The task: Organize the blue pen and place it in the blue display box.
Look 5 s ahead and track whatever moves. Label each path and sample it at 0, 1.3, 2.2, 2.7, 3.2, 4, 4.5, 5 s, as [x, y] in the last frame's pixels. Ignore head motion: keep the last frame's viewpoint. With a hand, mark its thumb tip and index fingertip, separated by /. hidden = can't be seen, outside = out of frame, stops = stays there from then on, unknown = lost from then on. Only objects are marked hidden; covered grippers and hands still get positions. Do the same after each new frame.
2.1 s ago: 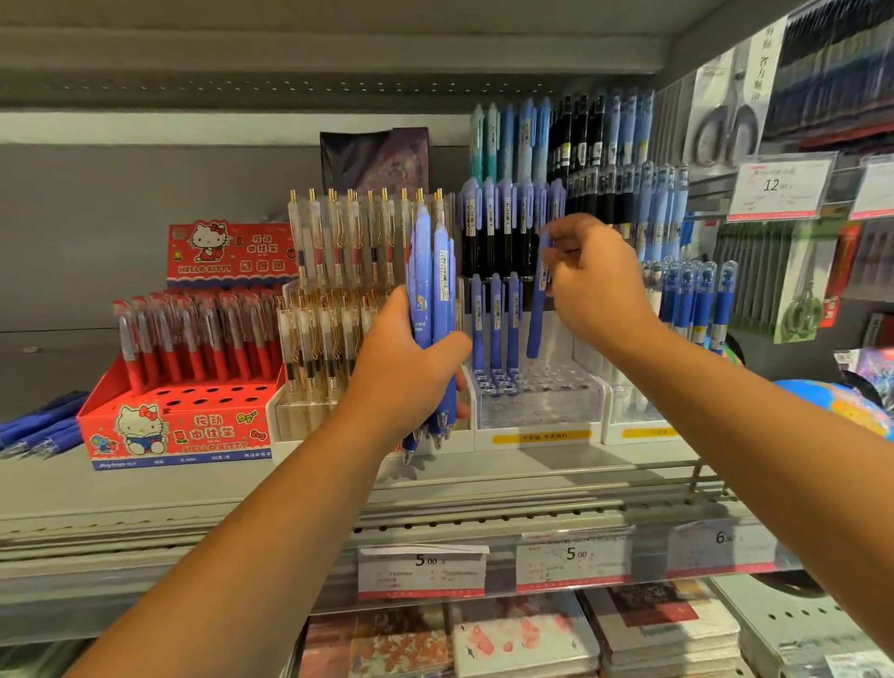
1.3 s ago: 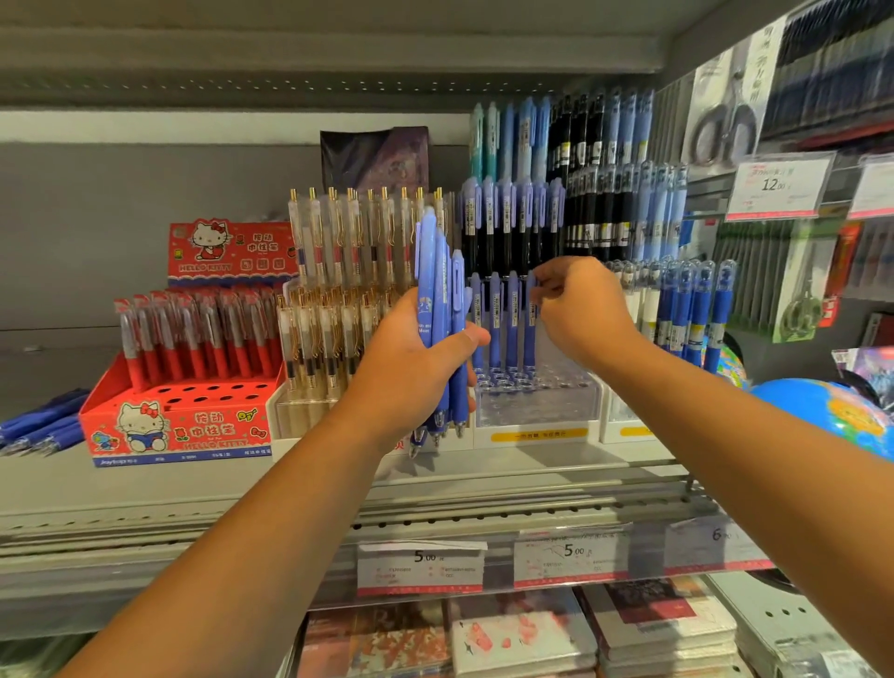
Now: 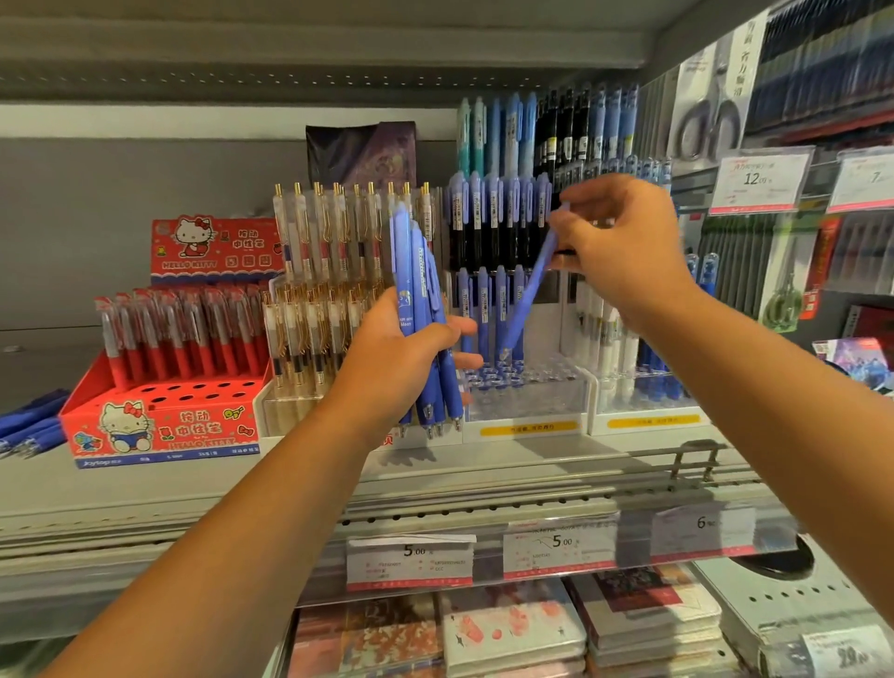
bunch of blue pens: [422, 319] [440, 323] [429, 323] [430, 327] [429, 322] [427, 315] [408, 299] [402, 304]
blue pen: [531, 287] [533, 321] stops
blue pen: hidden [460, 345] [557, 284] [551, 303] [555, 314] hidden hidden hidden
blue pen: hidden hidden hidden hidden hidden [452, 342] [446, 337] [503, 278]
left hand: [451, 322]/[446, 283] [475, 330]/[470, 305] [463, 331]/[462, 307] [463, 333]/[462, 308] [471, 329]/[467, 303] [459, 312]/[467, 286] [437, 297]/[440, 296] [423, 288]/[426, 290]
right hand: [559, 211]/[563, 201] [471, 268]/[460, 252] [575, 230]/[542, 219] [573, 270]/[541, 231] [590, 280]/[570, 276] [464, 286]/[461, 265] [478, 261]/[476, 249] [530, 240]/[541, 208]

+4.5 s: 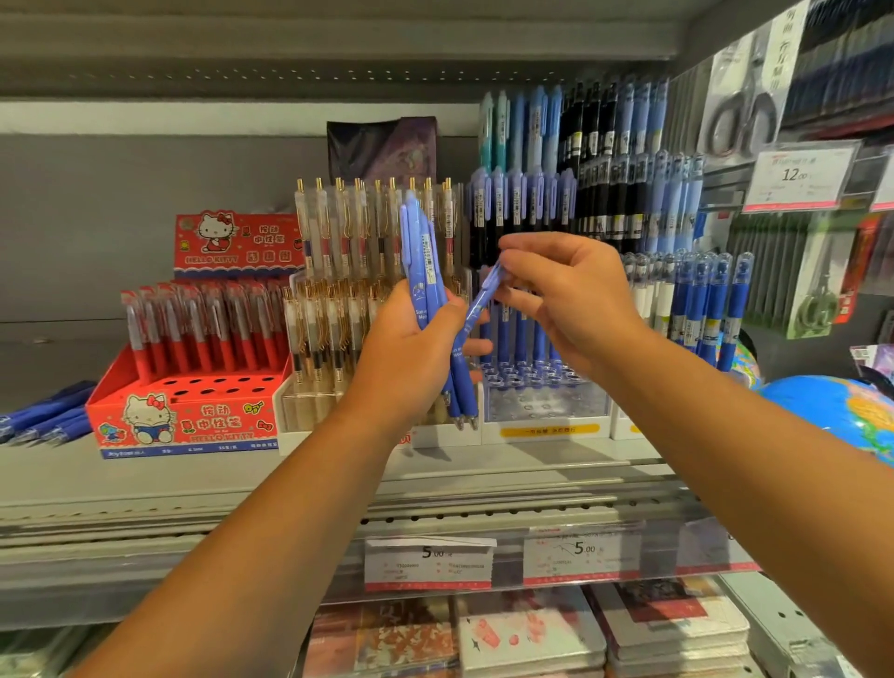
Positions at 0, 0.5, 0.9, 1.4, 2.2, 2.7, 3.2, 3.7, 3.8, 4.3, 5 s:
bunch of blue pens: [429, 296] [423, 301] [430, 306] [440, 309] [434, 302] [430, 305] [444, 309] [440, 309] [442, 310] [444, 328] [455, 323]
blue pen: [467, 335] [525, 276] [494, 310] [488, 319] stops
blue pen: hidden hidden hidden hidden [501, 309] [533, 283] [509, 319] stops
blue pen: hidden hidden hidden hidden hidden hidden [465, 286] [472, 299] [473, 298] [519, 284] [529, 311]
left hand: [459, 295]/[461, 293] [445, 285]/[448, 287] [455, 284]/[459, 293] [460, 291]/[457, 274] [457, 291]/[466, 278] [451, 286]/[456, 281] [472, 297]/[476, 293] [484, 304]/[487, 281] [495, 308]/[493, 277] [478, 299]/[490, 308] [468, 306]/[490, 301]
right hand: [501, 258]/[499, 246] [554, 237]/[566, 204] [501, 284]/[495, 251] [498, 292]/[489, 257] [511, 265]/[513, 238] [524, 250]/[543, 227] [494, 295]/[518, 285] [499, 257]/[490, 246] [489, 265]/[485, 245] [528, 243]/[534, 235] [516, 284]/[537, 264]

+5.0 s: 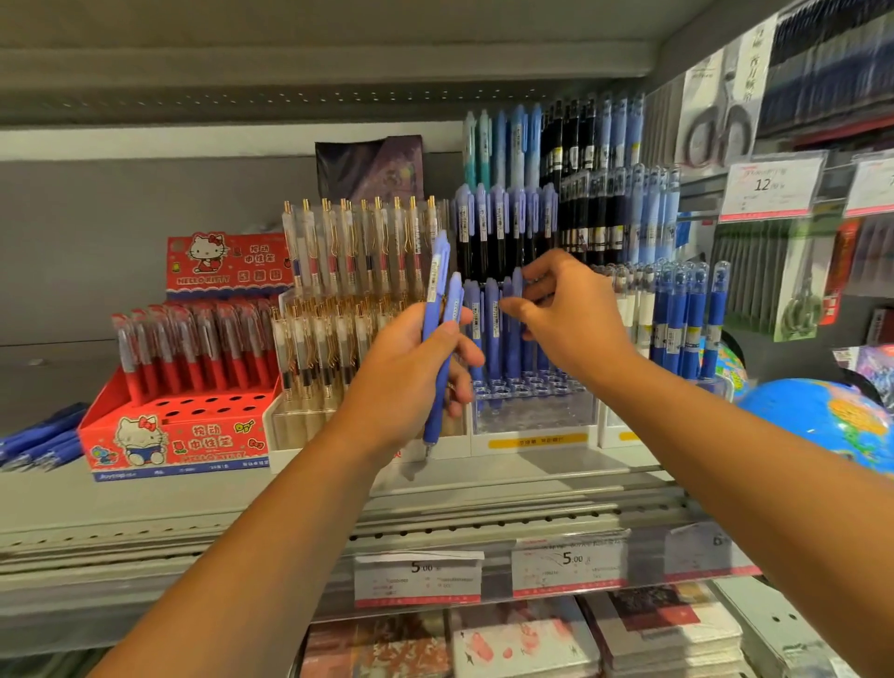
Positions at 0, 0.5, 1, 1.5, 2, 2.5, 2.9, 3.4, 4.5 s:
bunch of blue pens: [440, 338] [443, 332] [446, 318] [451, 323] [472, 327] [515, 327] [559, 305] [547, 330] hidden
blue pen: [444, 356] [451, 349] [471, 346] [537, 299] [530, 330] [531, 330] [531, 330] [531, 330] hidden
left hand: [452, 321]/[473, 317] [458, 318]/[473, 300] [465, 329]/[484, 309] [441, 316]/[483, 333] [467, 335]/[475, 321] [517, 332]/[522, 323] [502, 325]/[500, 248] [497, 330]/[501, 257] outside
right hand: [501, 298]/[521, 277] [506, 282]/[519, 263] [481, 292]/[485, 279] [545, 248]/[545, 232] [530, 299]/[539, 289] [526, 265]/[528, 249] [566, 243]/[566, 230] [547, 298]/[558, 276] [35, 429]/[48, 399]

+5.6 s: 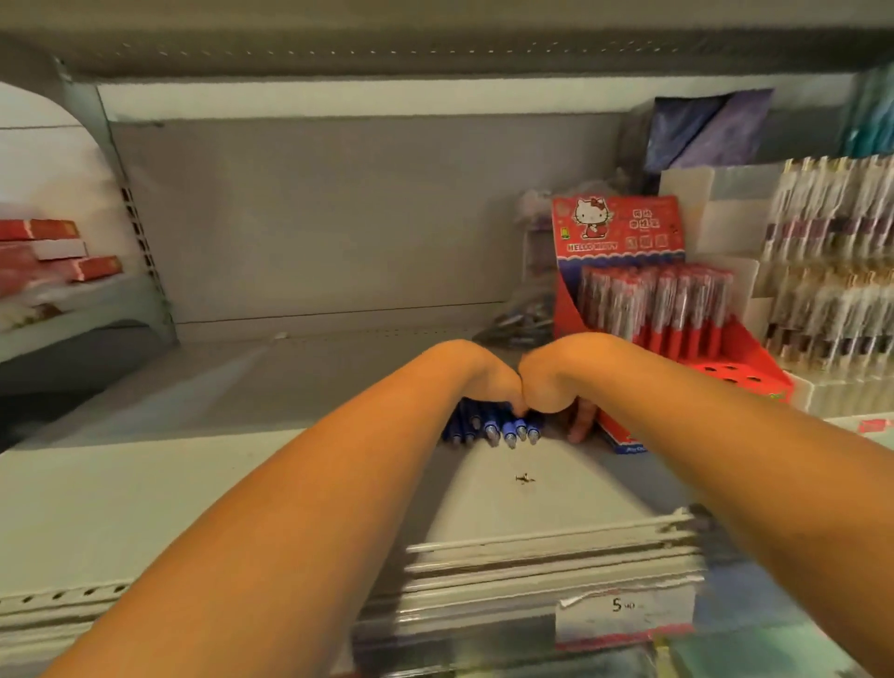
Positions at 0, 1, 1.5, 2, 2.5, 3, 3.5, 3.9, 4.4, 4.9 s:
bunch of blue pens: [483, 419] [459, 399] [768, 283] outside outside outside outside outside outside outside
blue pen: hidden [546, 371] outside outside outside outside outside outside outside hidden
left hand: [514, 411]/[503, 439] [457, 419]/[433, 440] [817, 329]/[800, 301] outside outside outside outside outside outside outside
right hand: [522, 406]/[541, 407] [544, 367]/[539, 331] [890, 315]/[882, 280] outside outside outside outside outside outside outside

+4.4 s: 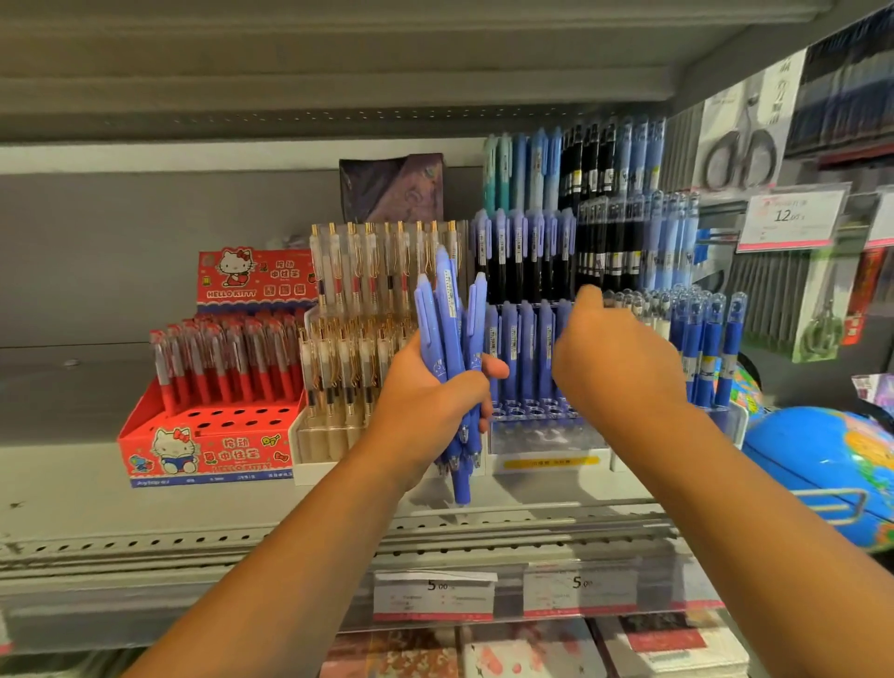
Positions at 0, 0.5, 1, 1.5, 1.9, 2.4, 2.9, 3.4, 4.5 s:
bunch of blue pens: [455, 366] [445, 370] [427, 366] [434, 364] [436, 366] [428, 365] [427, 363] [435, 364] [436, 363]
blue pen: hidden [480, 353] [521, 317] [506, 359] [491, 358] stops
blue pen: hidden hidden hidden hidden hidden [495, 366] [528, 338] [512, 357] [512, 359]
blue pen: hidden hidden hidden hidden hidden hidden hidden [469, 358] [544, 344]
left hand: [478, 388]/[481, 353] [474, 361]/[471, 345] [451, 355]/[446, 329] [465, 355]/[454, 326] [467, 355]/[464, 339] [458, 348]/[458, 347] [461, 351]/[458, 344] [469, 348]/[466, 344] [471, 349]/[469, 352]
right hand: [583, 330]/[586, 298] [479, 335]/[480, 324] [516, 292]/[538, 266] [482, 336]/[491, 305] [497, 313]/[493, 291] [507, 310]/[510, 296] [543, 293]/[547, 275] [521, 322]/[520, 302] [553, 295]/[553, 280]

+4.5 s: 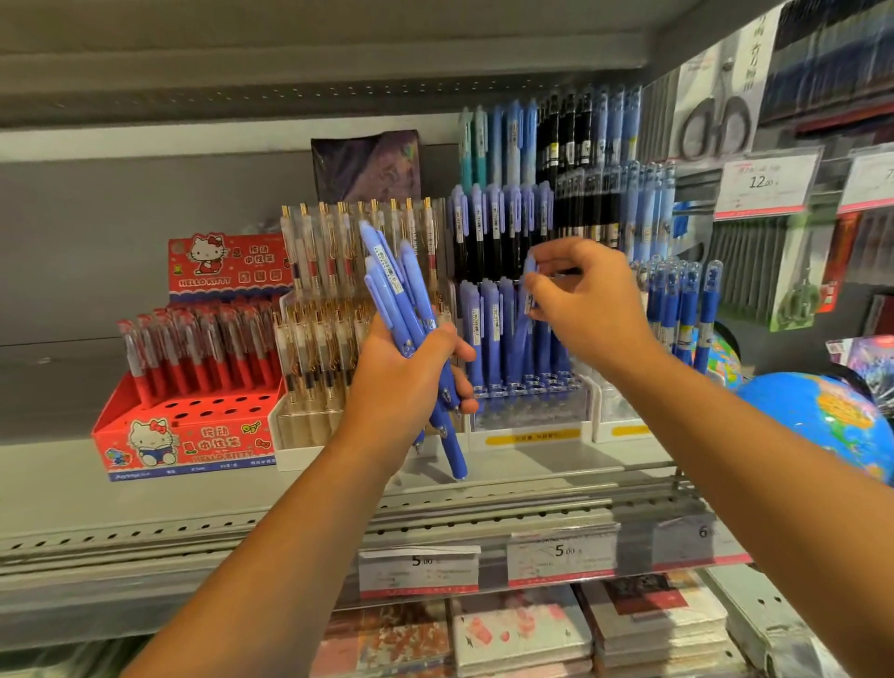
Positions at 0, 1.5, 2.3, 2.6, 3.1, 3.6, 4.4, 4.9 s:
bunch of blue pens: [413, 343] [412, 338] [420, 340] [423, 338] [422, 339] [424, 339] [438, 348] [430, 348]
blue pen: [522, 319] [509, 334] stops
blue pen: hidden [535, 299] hidden hidden [528, 333] stops
blue pen: hidden hidden [457, 394] [458, 396] [552, 305] [548, 330] stops
blue pen: hidden hidden [439, 311] [441, 313] [448, 323] [460, 324] [485, 338] [566, 315]
left hand: [448, 326]/[447, 330] [449, 318]/[457, 314] [459, 318]/[462, 323] [461, 322]/[465, 324] [454, 324]/[451, 347] [461, 326]/[457, 341] [482, 338]/[492, 352] [469, 343]/[481, 333]
right hand: [530, 270]/[530, 254] [529, 257]/[544, 227] [501, 322]/[500, 297] [459, 351]/[471, 317] [556, 265]/[564, 239] [552, 301]/[557, 279] [492, 296]/[491, 280] [577, 271]/[568, 242]

